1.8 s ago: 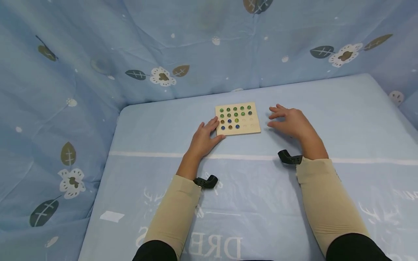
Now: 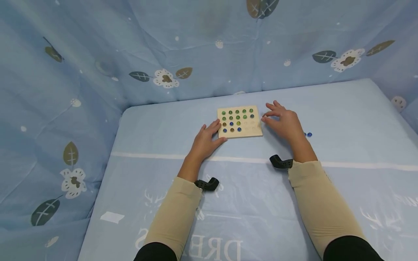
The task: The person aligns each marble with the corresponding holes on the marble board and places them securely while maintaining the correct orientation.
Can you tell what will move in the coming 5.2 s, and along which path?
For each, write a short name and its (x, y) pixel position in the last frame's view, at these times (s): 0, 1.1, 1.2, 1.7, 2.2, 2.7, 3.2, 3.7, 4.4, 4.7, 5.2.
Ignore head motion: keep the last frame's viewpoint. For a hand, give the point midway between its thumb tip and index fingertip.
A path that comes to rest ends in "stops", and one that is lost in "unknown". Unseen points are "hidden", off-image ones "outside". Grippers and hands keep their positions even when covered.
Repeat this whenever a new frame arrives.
red glass marble: (263, 117) (246, 122) stops
blue glass marble: (305, 134) (305, 134) (305, 134) (305, 134) (305, 134) (305, 134) (302, 132) (289, 121) (252, 121) stops
right hand: (262, 118) (242, 123) (242, 123) (255, 120) (293, 119) (301, 132) (299, 132) (287, 122) (251, 121) stops

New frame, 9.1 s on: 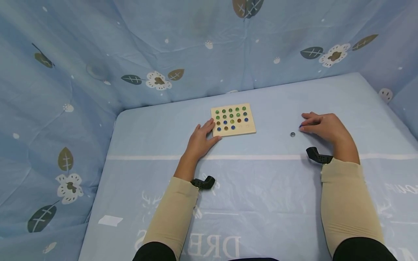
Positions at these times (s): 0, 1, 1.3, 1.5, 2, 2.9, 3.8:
blue glass marble: (301, 128) (295, 122) (283, 117) (268, 118) (243, 123) stops
right hand: (298, 126) (293, 122) (281, 116) (267, 117) (242, 123) stops

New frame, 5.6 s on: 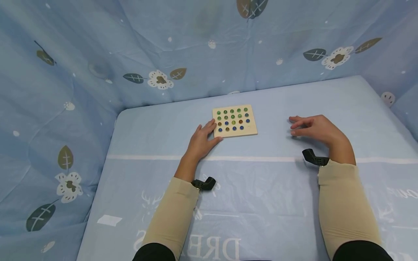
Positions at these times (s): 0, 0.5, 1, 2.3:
gray-green glass marble: (294, 136) (294, 136) (292, 136) (249, 124)
right hand: (289, 132) (291, 136) (289, 137) (247, 125)

